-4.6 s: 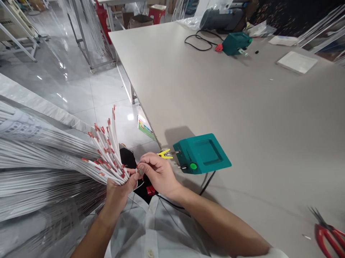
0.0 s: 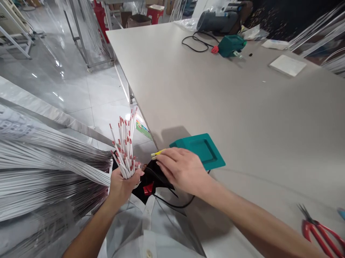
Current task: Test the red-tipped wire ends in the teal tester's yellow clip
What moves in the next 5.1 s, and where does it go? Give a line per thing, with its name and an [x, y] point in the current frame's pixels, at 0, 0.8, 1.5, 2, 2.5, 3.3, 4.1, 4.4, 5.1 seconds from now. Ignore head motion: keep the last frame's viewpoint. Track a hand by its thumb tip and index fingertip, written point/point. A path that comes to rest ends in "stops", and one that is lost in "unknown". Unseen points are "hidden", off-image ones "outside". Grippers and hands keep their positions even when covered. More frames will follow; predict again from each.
bundle of white red-tipped wires: [126, 158] [142, 149] [139, 149] [123, 152] [124, 159] [131, 156] [128, 158] [130, 158] [123, 159]
left hand: [143, 169]/[140, 163] [154, 164]/[152, 160] [152, 163]/[148, 154] [144, 165]/[142, 165] [143, 174]/[143, 174] [145, 172]/[141, 161] [142, 169]/[140, 169] [145, 171]/[142, 169] [139, 169]/[138, 173]
right hand: [159, 164]/[156, 158] [171, 153]/[171, 156] [165, 162]/[162, 149] [154, 165]/[148, 159] [145, 171]/[145, 170] [141, 167]/[137, 171] [145, 166]/[143, 170] [145, 165]/[143, 170] [149, 165]/[143, 163]

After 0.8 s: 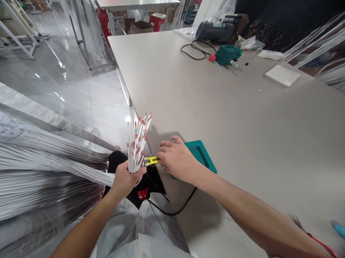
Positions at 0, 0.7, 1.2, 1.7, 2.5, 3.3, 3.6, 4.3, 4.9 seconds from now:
bundle of white red-tipped wires: [135, 153] [133, 153] [115, 157] [115, 163] [123, 160] [120, 163] [122, 163] [114, 164] [105, 168]
left hand: [146, 169]/[145, 165] [144, 168]/[142, 159] [135, 170]/[134, 170] [134, 180]/[133, 179] [136, 177]/[133, 166] [133, 174]/[132, 174] [136, 177]/[134, 174] [130, 174]/[129, 178] [123, 186]/[123, 189]
right hand: [163, 158]/[164, 162] [158, 167]/[156, 154] [145, 171]/[139, 165] [134, 176]/[134, 176] [132, 172]/[127, 176] [136, 171]/[133, 175] [135, 170]/[133, 175] [140, 170]/[133, 168] [126, 186]/[126, 186]

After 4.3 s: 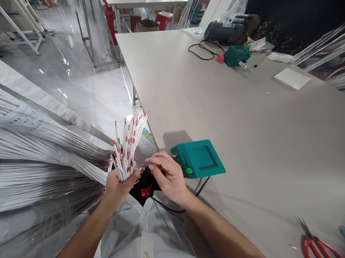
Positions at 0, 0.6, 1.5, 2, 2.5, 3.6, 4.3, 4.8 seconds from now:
bundle of white red-tipped wires: [125, 159] [117, 163] [122, 162] [121, 162] [127, 164] [139, 147] [143, 148] [143, 149]
left hand: [140, 170]/[138, 174] [135, 181]/[133, 184] [139, 175]/[138, 179] [137, 174]/[138, 174] [140, 176]/[141, 178] [152, 162]/[150, 153] [155, 164]/[153, 157] [156, 165]/[153, 157]
right hand: [151, 166]/[145, 164] [139, 180]/[138, 181] [143, 169]/[140, 178] [148, 173]/[144, 170] [147, 175]/[145, 177] [169, 158]/[168, 157] [167, 156]/[169, 158] [166, 159]/[166, 154]

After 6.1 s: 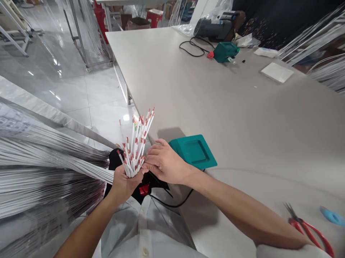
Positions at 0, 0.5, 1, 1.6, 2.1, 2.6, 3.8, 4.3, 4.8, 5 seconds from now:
bundle of white red-tipped wires: [133, 156] [132, 157] [134, 157] [135, 154] [138, 146] [140, 147] [127, 159] [131, 158] [110, 155] [130, 160]
left hand: [145, 168]/[145, 164] [147, 169]/[145, 161] [146, 171]/[146, 164] [146, 167]/[145, 161] [148, 160]/[148, 154] [149, 161]/[147, 153] [140, 176]/[140, 179] [143, 172]/[142, 168] [131, 164]/[130, 166] [141, 171]/[138, 170]
right hand: [144, 165]/[148, 168] [152, 163]/[151, 163] [159, 159]/[160, 162] [161, 155]/[161, 153] [163, 154]/[164, 155] [161, 160]/[157, 146] [144, 174]/[140, 176] [146, 167]/[142, 166] [144, 166]/[143, 171] [142, 166]/[140, 171]

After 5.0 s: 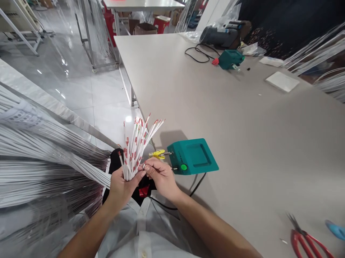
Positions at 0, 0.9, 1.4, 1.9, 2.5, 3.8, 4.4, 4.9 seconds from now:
bundle of white red-tipped wires: [133, 159] [126, 159] [133, 166] [110, 161] [119, 161] [129, 164] [123, 157] [125, 158]
left hand: [143, 170]/[140, 169] [141, 171]/[140, 171] [142, 183]/[140, 180] [131, 178]/[130, 178] [136, 172]/[136, 173] [141, 176]/[140, 175] [137, 169]/[138, 175] [140, 171]/[139, 174]
right hand: [145, 165]/[143, 171] [149, 165]/[146, 171] [148, 180]/[146, 187] [137, 175]/[135, 177] [138, 165]/[138, 172] [145, 171]/[141, 173] [147, 178]/[144, 177] [140, 167]/[139, 170]

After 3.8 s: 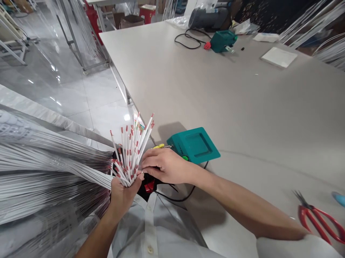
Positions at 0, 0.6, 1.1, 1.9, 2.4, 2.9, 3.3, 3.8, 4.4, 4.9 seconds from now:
bundle of white red-tipped wires: [128, 163] [122, 158] [124, 158] [121, 160] [128, 159] [129, 157] [129, 149] [134, 145] stops
left hand: [142, 174]/[141, 173] [137, 168]/[139, 173] [141, 169]/[140, 173] [139, 170]/[139, 169] [143, 169]/[143, 170] [147, 170]/[145, 171] [146, 160]/[142, 153] [148, 155]/[145, 147] [151, 155]/[147, 148] [152, 157]/[148, 149]
right hand: [145, 169]/[142, 171] [148, 175]/[145, 175] [139, 165]/[139, 168] [143, 165]/[140, 169] [149, 172]/[150, 171] [146, 166]/[144, 168] [165, 152]/[163, 146] [167, 148]/[167, 148] [167, 149]/[169, 152] [163, 153]/[166, 146]

